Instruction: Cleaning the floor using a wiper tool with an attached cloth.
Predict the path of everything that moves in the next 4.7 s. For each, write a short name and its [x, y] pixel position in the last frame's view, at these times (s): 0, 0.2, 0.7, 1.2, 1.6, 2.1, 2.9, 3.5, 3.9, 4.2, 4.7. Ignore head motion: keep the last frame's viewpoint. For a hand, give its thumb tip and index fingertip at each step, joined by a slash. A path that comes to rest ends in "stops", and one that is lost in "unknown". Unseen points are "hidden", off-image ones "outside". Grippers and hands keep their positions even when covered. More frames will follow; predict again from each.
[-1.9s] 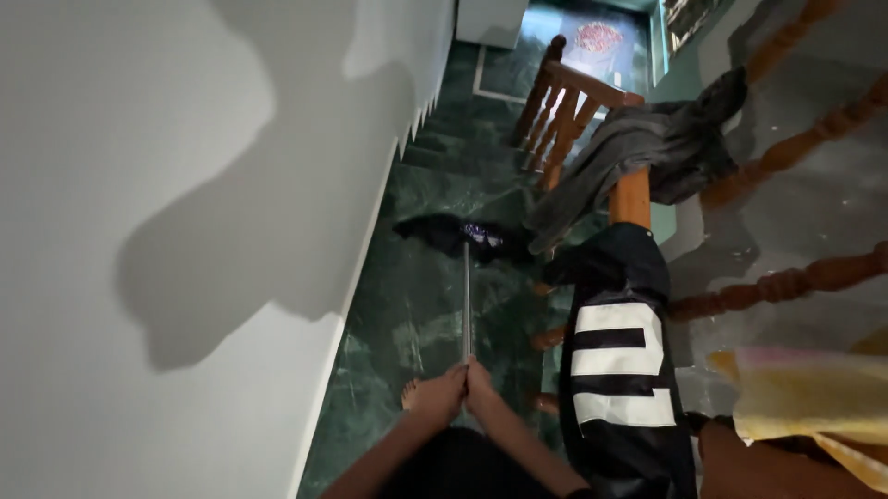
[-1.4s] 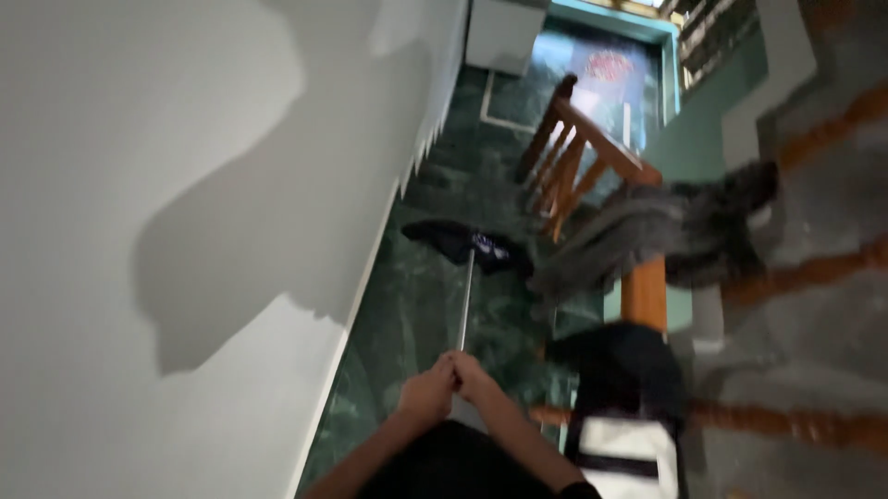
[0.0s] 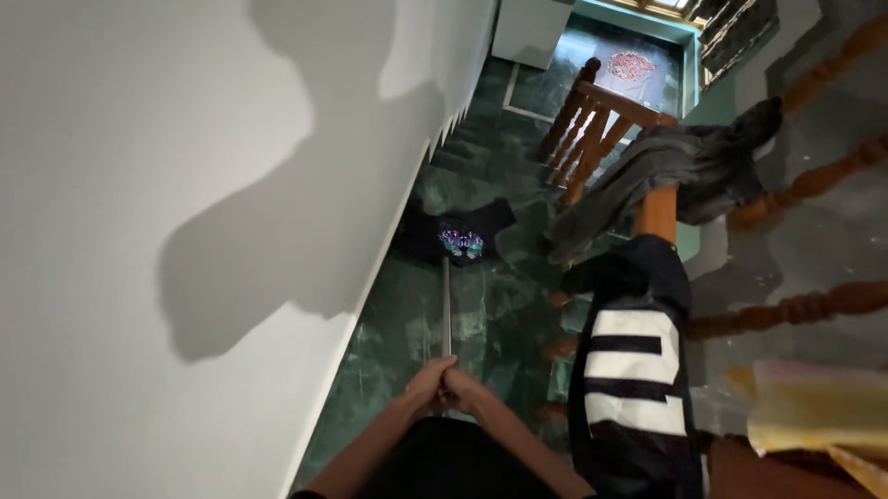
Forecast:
long-handled floor wiper with black cloth: [447, 261] [439, 283] [394, 372] [374, 482] outside outside outside outside outside outside outside
left hand: [452, 354]/[454, 373] [446, 396]/[444, 382] [405, 498]/[417, 485] outside outside outside outside outside outside outside outside
right hand: [436, 369]/[431, 380] [432, 401]/[428, 412] [391, 498]/outside outside outside outside outside outside outside outside outside

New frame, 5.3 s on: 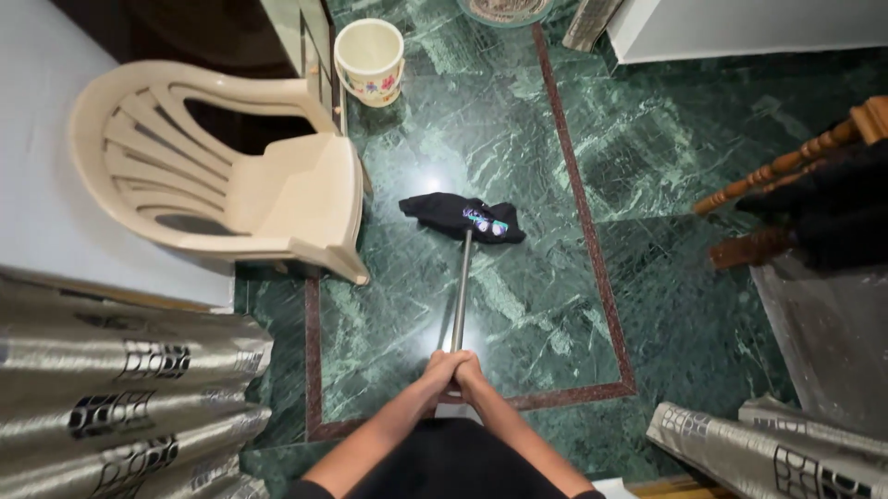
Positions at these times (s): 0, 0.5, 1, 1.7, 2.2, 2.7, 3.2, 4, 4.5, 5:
long-handled floor wiper with black cloth: [468, 240] [491, 188] [494, 130] [511, 25] outside outside outside outside outside outside
left hand: [469, 351]/[459, 357] [493, 292]/[478, 284] [518, 217]/[507, 215] [525, 109]/[515, 114] [551, 27]/[543, 38] outside outside outside outside outside
right hand: [447, 352]/[445, 357] [470, 296]/[469, 301] [499, 232]/[495, 238] [507, 122]/[506, 127] [540, 55]/[537, 59] outside outside outside outside outside

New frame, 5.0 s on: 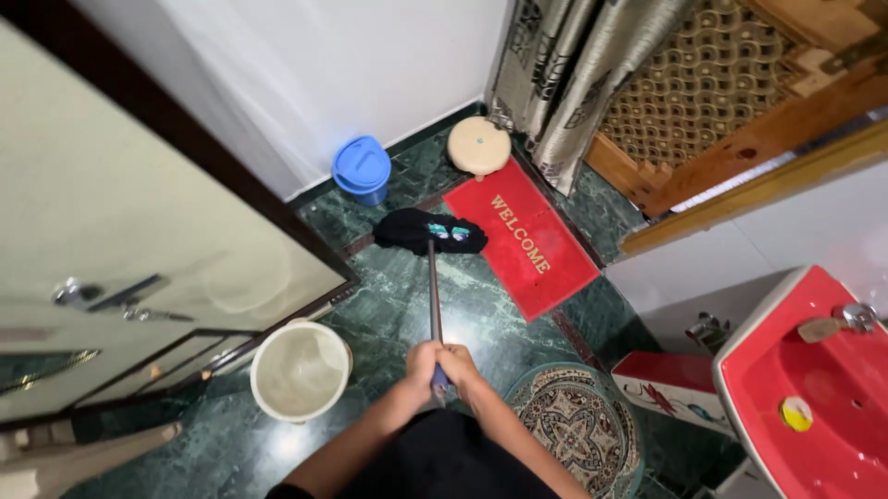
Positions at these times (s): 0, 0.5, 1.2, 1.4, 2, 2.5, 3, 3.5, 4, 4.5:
long-handled floor wiper with black cloth: [431, 248] [452, 285] [439, 378] [426, 410] [329, 462] outside outside outside outside outside
left hand: [437, 350]/[442, 355] [464, 382]/[462, 376] outside outside outside outside outside outside outside outside
right hand: [433, 353]/[430, 360] [464, 386]/[466, 360] outside [468, 492]/outside outside outside outside outside outside outside

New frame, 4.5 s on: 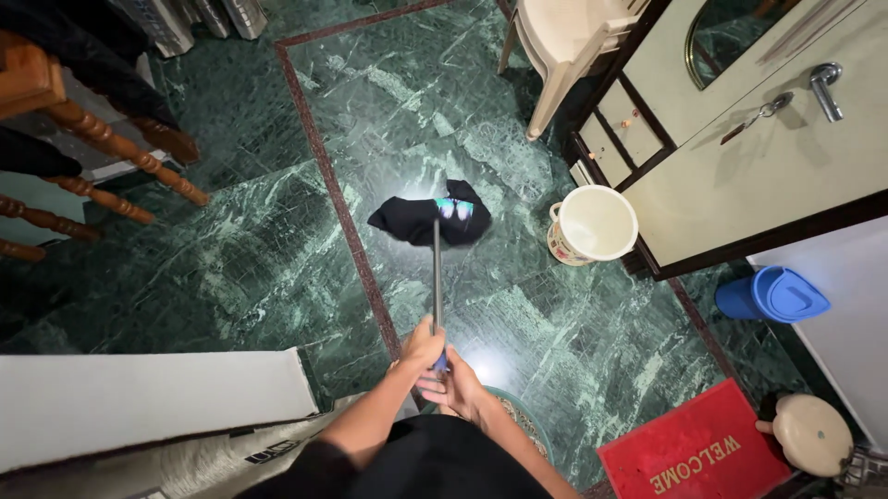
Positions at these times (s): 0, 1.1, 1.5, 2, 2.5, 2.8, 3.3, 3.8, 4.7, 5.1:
long-handled floor wiper with black cloth: [437, 233] [454, 86] outside outside outside outside outside outside outside outside
left hand: [444, 332]/[437, 329] [449, 193]/[450, 184] [441, 100]/[441, 93] outside outside outside outside outside outside outside
right hand: [451, 346]/[430, 359] [466, 203]/[456, 211] [458, 121]/[452, 124] [483, 39]/[473, 45] outside outside outside outside outside outside

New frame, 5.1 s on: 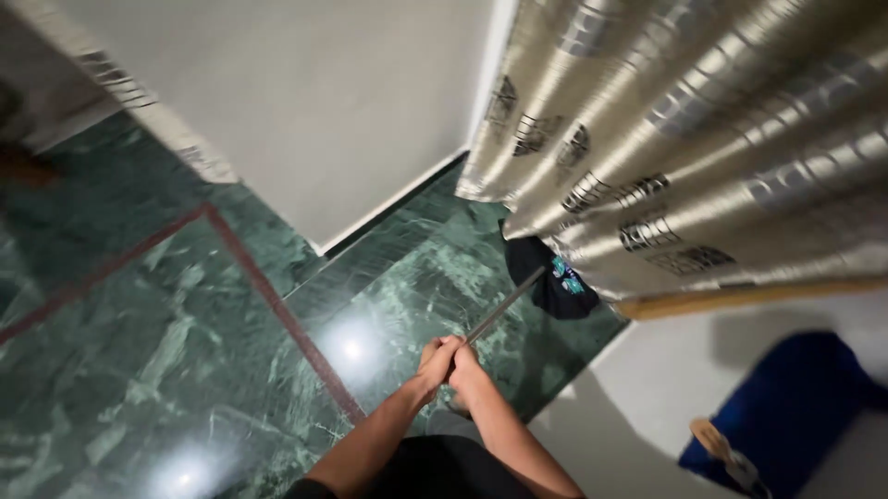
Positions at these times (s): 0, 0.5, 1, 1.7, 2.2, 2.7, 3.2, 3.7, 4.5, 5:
long-handled floor wiper with black cloth: [536, 277] [491, 299] [393, 358] [374, 381] [349, 367] [303, 374] [256, 370] [185, 365] [159, 277] [112, 191]
left hand: [459, 337]/[457, 342] [449, 408]/[452, 413] outside/[413, 498] outside/[448, 494] outside/[423, 482] [327, 481]/[314, 465] outside/[272, 483] outside/[203, 485] [196, 377]/[185, 357] [141, 268]/[137, 252]
right hand: [445, 335]/[442, 340] [437, 407]/[436, 413] [407, 495]/outside [452, 483]/[455, 484] [428, 470]/[432, 479] [347, 454]/[353, 457] [311, 477]/[316, 482] [259, 470]/[261, 476] [244, 359]/[243, 361] [201, 273]/[198, 275]

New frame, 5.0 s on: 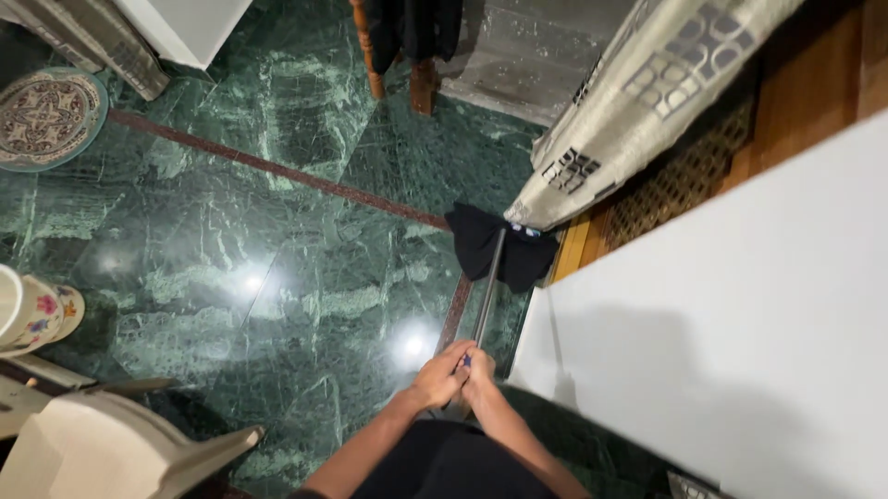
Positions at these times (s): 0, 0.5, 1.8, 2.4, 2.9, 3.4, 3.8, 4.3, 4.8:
long-handled floor wiper with black cloth: [498, 249] [507, 158] [442, 94] [311, 193] [246, 254] [152, 211] [47, 172] outside outside
left hand: [464, 373]/[471, 344] [478, 247]/[480, 227] [429, 175]/[420, 169] [403, 254]/[387, 259] [371, 264]/[351, 265] [257, 227]/[242, 229] [170, 191]/[161, 192] [36, 162]/[33, 168] outside
right hand: [468, 351]/[464, 351] [475, 262]/[472, 263] [423, 208]/[415, 208] [398, 277]/[401, 276] [377, 279]/[376, 281] [273, 246]/[272, 244] [191, 205]/[194, 205] [53, 173]/[65, 169] outside

